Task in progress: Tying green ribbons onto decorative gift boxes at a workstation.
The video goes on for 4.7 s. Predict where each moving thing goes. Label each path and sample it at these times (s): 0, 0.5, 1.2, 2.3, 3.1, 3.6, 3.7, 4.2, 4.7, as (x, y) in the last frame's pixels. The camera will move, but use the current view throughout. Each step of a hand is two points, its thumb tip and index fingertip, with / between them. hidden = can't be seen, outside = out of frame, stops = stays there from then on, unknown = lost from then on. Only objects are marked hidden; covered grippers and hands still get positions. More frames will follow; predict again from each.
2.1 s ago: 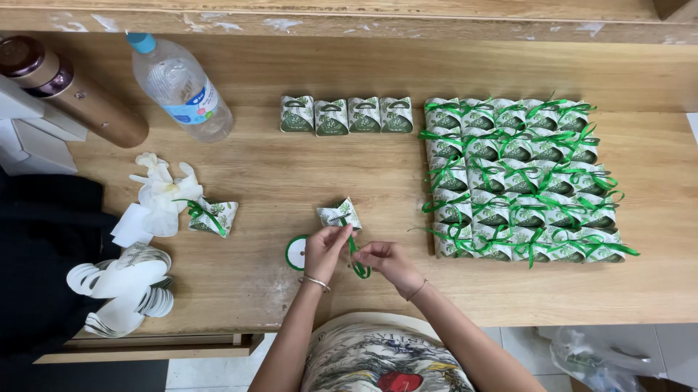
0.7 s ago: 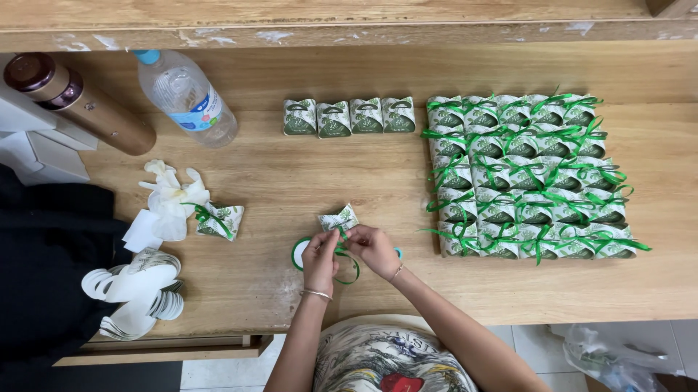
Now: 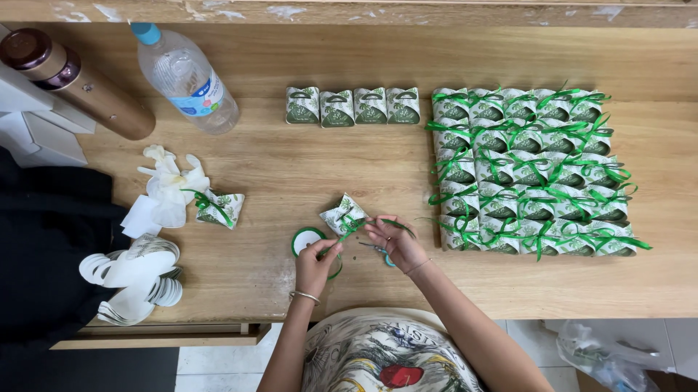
green ribbon strand: (349, 231) (345, 229) (348, 234) (357, 208) (352, 234) (345, 244) (344, 244) (336, 230) (329, 214)
left hand: (341, 246)/(340, 242) (349, 239)/(344, 229) (349, 248)/(348, 243) (318, 256)/(329, 236) (317, 243)/(317, 236) (321, 246)/(328, 243) (320, 247)/(327, 247) (307, 239)/(312, 244) (294, 229)/(301, 234)
right hand: (383, 221)/(379, 217) (369, 229)/(367, 226) (362, 215)/(363, 215) (381, 182)/(378, 185) (404, 250)/(385, 247) (351, 236)/(354, 239) (357, 234)/(355, 236) (372, 215)/(363, 215) (375, 206)/(368, 206)

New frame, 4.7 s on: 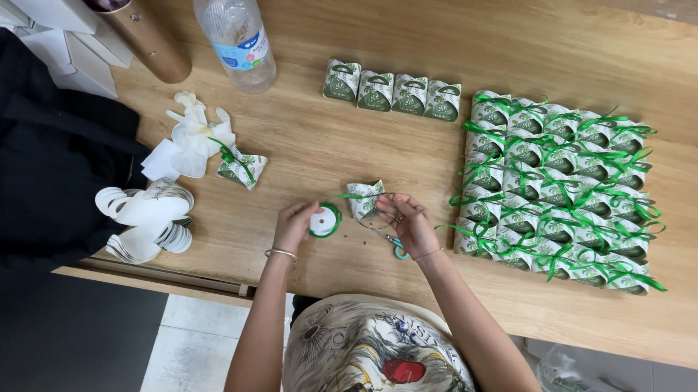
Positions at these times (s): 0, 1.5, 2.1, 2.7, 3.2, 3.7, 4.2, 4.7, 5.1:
green and white gift box: (365, 199) (355, 214) (361, 219) stops
green ribbon strand: (351, 197) (341, 220) (347, 215) (344, 214) (343, 217) (347, 214) stops
left hand: (314, 205)/(319, 211) (337, 203)/(339, 194) (342, 209)/(342, 200) (342, 209)/(341, 200) (344, 211)/(344, 185) (346, 210)/(343, 205) (349, 211)/(343, 210) stops
right hand: (400, 197)/(392, 196) (357, 218)/(355, 211) (356, 210)/(354, 199) (352, 204)/(358, 199) (351, 208)/(348, 202) (352, 207)/(353, 204) (356, 202)/(357, 200) (356, 206)/(354, 203) (352, 207)/(352, 203)

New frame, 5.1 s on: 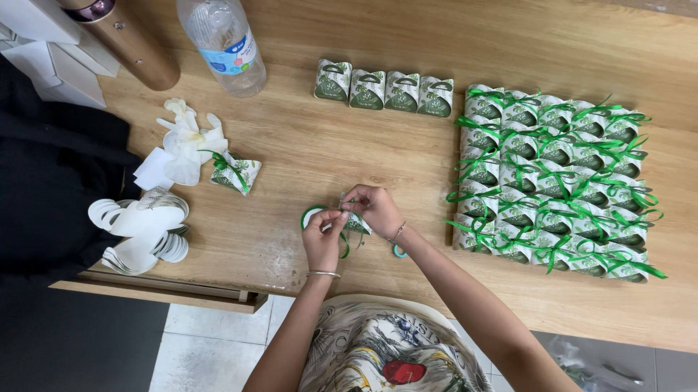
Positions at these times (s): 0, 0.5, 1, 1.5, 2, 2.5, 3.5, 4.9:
green ribbon strand: (346, 216) (347, 214) (348, 214) (345, 217) (346, 226) (344, 231) (344, 229) (357, 226)
left hand: (345, 215)/(339, 214) (350, 218)/(345, 216) (347, 222)/(348, 215) (348, 216)/(338, 213) (349, 220)/(348, 205) (348, 217)/(352, 218) (341, 212)/(346, 208) (355, 227)/(350, 219)
right hand: (346, 207)/(346, 203) (350, 213)/(347, 206) (355, 212)/(352, 206) (354, 218)/(348, 208) (362, 227)/(353, 216) (359, 233)/(352, 227) (356, 231)/(362, 232) (361, 226)/(361, 220)

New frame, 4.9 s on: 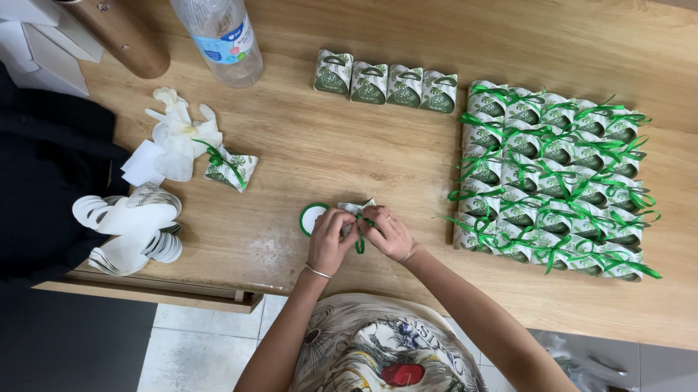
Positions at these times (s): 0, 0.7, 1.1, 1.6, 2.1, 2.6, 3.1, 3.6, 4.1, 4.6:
green ribbon strand: (359, 226) (353, 227) (351, 225) (350, 223) (349, 224) (351, 222) (347, 213) (348, 213) (350, 209) (352, 207)
left hand: (356, 227)/(352, 220) (352, 216)/(349, 205) (351, 210)/(343, 205) (335, 212)/(332, 201) (339, 211)/(339, 208) (336, 206)/(327, 202) (316, 199)/(308, 194) (342, 208)/(338, 205) (331, 203)/(330, 200) (328, 201)/(329, 197)
right hand: (364, 226)/(363, 221) (359, 228)/(366, 230) (361, 226)/(358, 221) (362, 227)/(358, 220) (366, 230)/(354, 221) (370, 235)/(364, 227) (381, 212)/(385, 208) (364, 223)/(370, 227) (372, 213)/(374, 208) (378, 204)/(381, 192)

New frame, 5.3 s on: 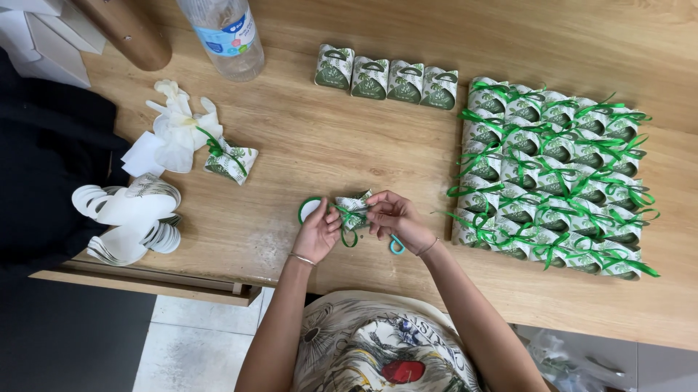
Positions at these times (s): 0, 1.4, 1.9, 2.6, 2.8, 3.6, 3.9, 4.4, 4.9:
green and white gift box: (353, 209) (358, 213) (377, 191) (394, 174) stops
green ribbon strand: (350, 215) (353, 217) (372, 189) (384, 177) (388, 171) (389, 166) (393, 173) stops
left hand: (322, 199)/(329, 210) (336, 206)/(339, 211) (346, 179)/(354, 181) (376, 174)/(358, 161) (393, 173)/(386, 168) (388, 169)/(383, 169) (390, 171)/(385, 170) (396, 166)/(392, 163) (387, 172)/(381, 161)
right hand: (371, 217)/(367, 203) (370, 213)/(378, 206) (394, 181)/(398, 175) (402, 166)/(398, 152) (397, 161)/(395, 147) (401, 151)/(401, 138) (401, 179)/(406, 161) (406, 174)/(415, 177) (402, 190)/(408, 192)

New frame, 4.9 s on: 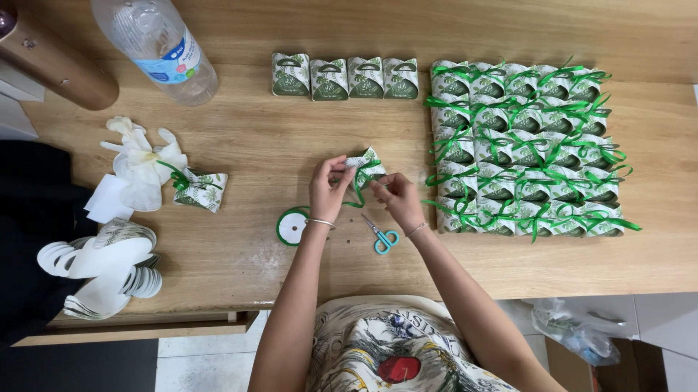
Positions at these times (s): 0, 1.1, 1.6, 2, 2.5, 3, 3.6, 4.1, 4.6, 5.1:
left hand: (354, 170)/(346, 159) (336, 180)/(334, 173) (345, 174)/(344, 177) (333, 176)/(338, 169) (333, 179)/(335, 171) (341, 175)/(332, 175) (339, 179)/(337, 182) (346, 184)/(340, 168) (357, 183)/(350, 183) (354, 175)/(349, 181)
right hand: (373, 185)/(379, 185) (363, 171)/(360, 161) (366, 170)/(363, 161) (367, 170)/(364, 160) (367, 171)/(364, 161) (367, 173)/(365, 163) (369, 165)/(370, 158) (376, 187)/(384, 177) (362, 200)/(364, 199) (366, 202)/(369, 201)

